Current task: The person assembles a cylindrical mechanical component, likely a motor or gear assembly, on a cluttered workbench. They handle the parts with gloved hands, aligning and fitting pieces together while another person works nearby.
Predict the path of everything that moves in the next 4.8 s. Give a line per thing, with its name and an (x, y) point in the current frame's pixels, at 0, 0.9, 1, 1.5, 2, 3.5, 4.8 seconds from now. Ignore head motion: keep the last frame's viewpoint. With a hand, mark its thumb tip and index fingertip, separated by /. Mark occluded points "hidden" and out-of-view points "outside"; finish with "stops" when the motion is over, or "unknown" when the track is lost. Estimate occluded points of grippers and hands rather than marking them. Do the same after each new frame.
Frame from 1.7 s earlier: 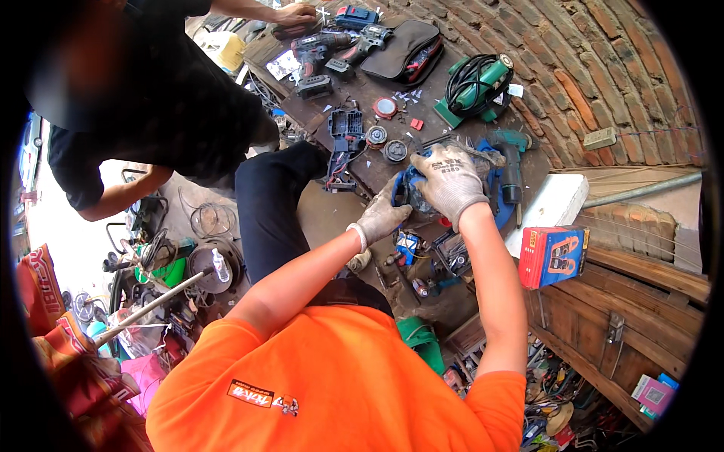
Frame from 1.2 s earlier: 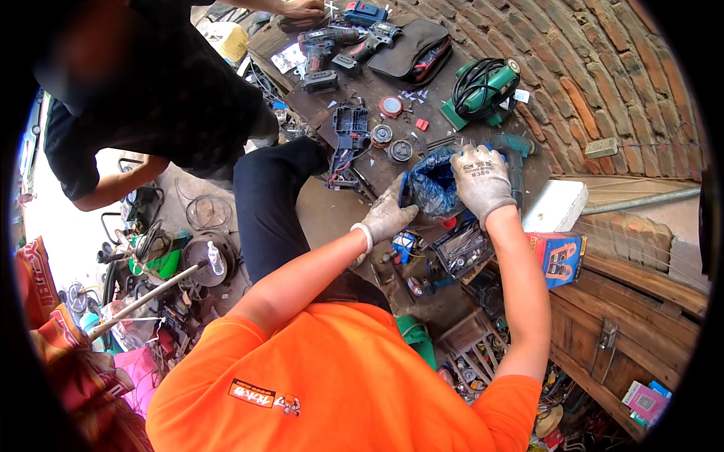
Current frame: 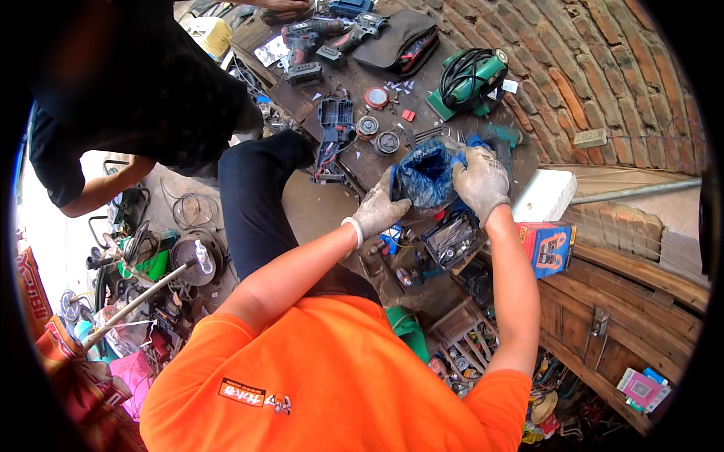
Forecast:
thin metal applicator rod: hidden hidden hidden (455, 158) (467, 171) (409, 145) (430, 133)
left hand: (410, 203)/(395, 166) (408, 202)/(393, 167) (409, 202)/(393, 167) (382, 206)/(373, 169) (345, 160)/(340, 116) (366, 141)/(365, 117) (369, 142)/(367, 116)
right hand: (458, 162)/(463, 155) (455, 164)/(458, 151) (455, 163)/(456, 151) (466, 164)/(472, 155) (488, 176)/(490, 171) (419, 157)/(421, 135) (442, 158)/(442, 134)

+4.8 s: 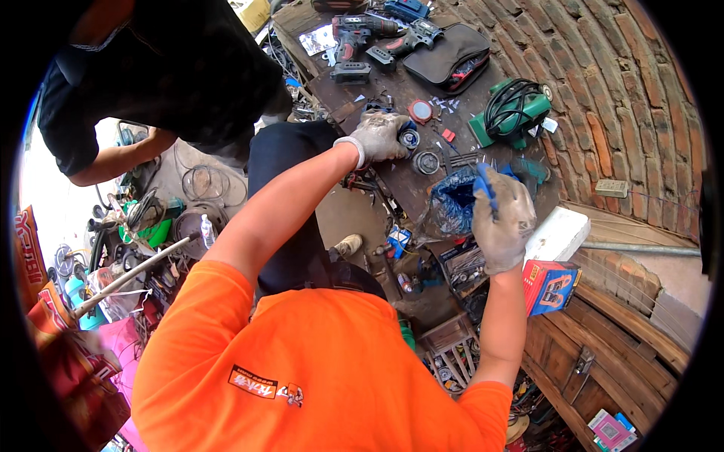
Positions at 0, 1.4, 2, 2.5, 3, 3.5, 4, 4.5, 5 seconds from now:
thin metal applicator rod: (475, 165) (470, 192) (472, 198) (474, 196) (468, 201) (474, 197) (492, 207) (459, 197) (435, 196)
left hand: (404, 154)/(406, 126) (397, 155)/(404, 128) (397, 154)/(404, 127) (396, 154)/(404, 127) (396, 155)/(404, 127) (394, 154)/(403, 126) (397, 158)/(407, 126) (405, 180)/(425, 142) (407, 176)/(425, 144)
right hand: (481, 192)/(487, 170) (485, 196)/(490, 190) (493, 201)/(495, 200) (490, 199)/(495, 196) (485, 201)/(486, 201) (490, 202)/(491, 204) (512, 217)/(509, 215) (470, 221)/(478, 210) (430, 226)/(440, 210)

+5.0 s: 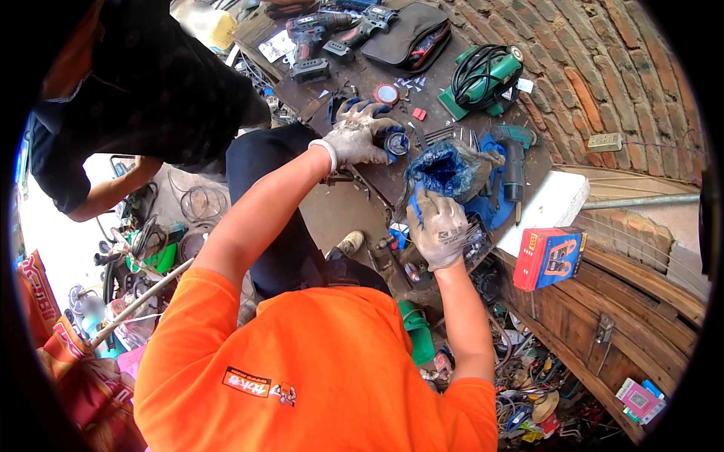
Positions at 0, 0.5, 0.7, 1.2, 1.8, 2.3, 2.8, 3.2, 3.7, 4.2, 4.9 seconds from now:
right hand: (411, 208)/(419, 190) (395, 216)/(398, 214) (395, 219)/(398, 217) (398, 221)/(401, 218) (406, 211)/(413, 202) (398, 217)/(407, 213) (406, 216)/(415, 210) (413, 212)/(422, 203) (401, 209)/(409, 203) (404, 211)/(412, 208) (416, 204)/(425, 199)

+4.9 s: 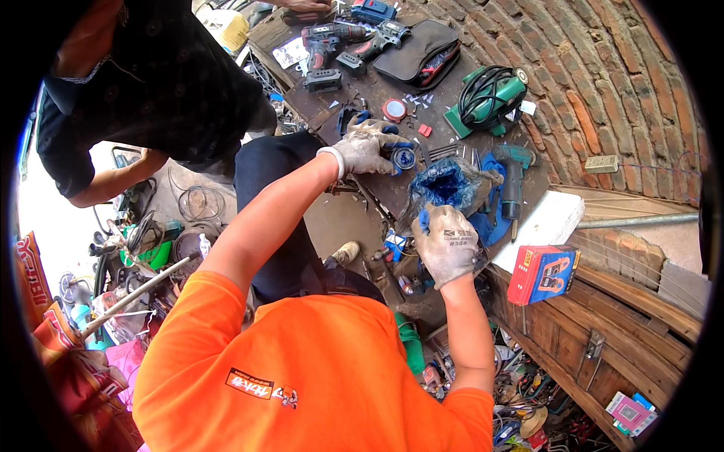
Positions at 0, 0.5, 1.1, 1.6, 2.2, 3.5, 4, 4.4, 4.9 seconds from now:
thin metal applicator rod: (416, 186) (411, 191) (417, 190) (416, 190) (409, 195) (456, 196) (460, 189) stops
right hand: (418, 218)/(427, 213) (414, 230)/(419, 225) (420, 226)/(428, 223) (419, 228)/(424, 218) (411, 237)/(414, 234) (465, 200)/(477, 202) (470, 190)/(476, 188) (468, 191)/(474, 187) (462, 193)/(467, 189)

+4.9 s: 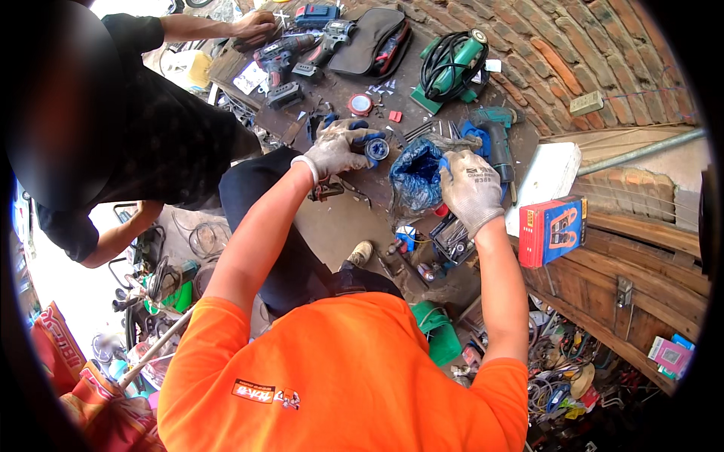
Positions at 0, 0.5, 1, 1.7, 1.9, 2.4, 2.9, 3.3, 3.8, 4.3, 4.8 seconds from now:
thin metal applicator rod: (436, 167) (436, 166) (434, 172) (439, 169) (450, 170) (406, 167) (390, 171) (387, 174) (388, 179) (434, 178) hidden
right hand: (444, 169)/(449, 163) (445, 165)/(449, 155) (444, 172)/(447, 162) (451, 171)/(455, 163) (467, 178)/(471, 168) (419, 190)/(426, 171) (399, 209)/(398, 197) (393, 218)/(395, 216) (396, 227)/(399, 221) (451, 210)/(459, 193) (459, 174)/(471, 163)

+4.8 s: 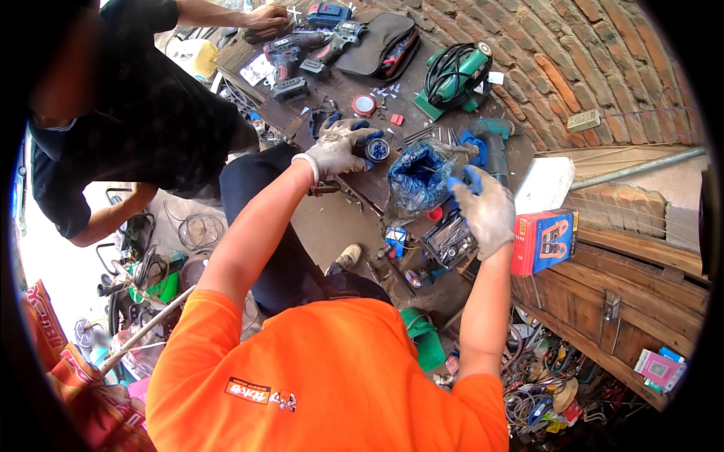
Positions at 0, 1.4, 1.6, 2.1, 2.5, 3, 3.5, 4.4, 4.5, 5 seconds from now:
blue grease container wrapped in plastic bag: (422, 177) (540, 144) (539, 148) (540, 167) (537, 160) stops
left hand: (364, 169)/(379, 133) (520, 162)/(518, 134) (527, 157)/(527, 140) (533, 187)/(532, 153) (340, 127)/(348, 94) (343, 160)/(359, 122) (348, 159)/(366, 134) (349, 156)/(359, 126) (349, 156)/(359, 126) (344, 158)/(350, 130)
right hand: (457, 180)/(469, 171) (562, 146)/(553, 137) (558, 145)/(551, 142) (560, 164)/(555, 165) (565, 179)/(570, 165) (362, 176)/(395, 143) (365, 166)/(389, 144) (362, 174)/(379, 149) (363, 174)/(378, 146) (367, 170)/(378, 140)

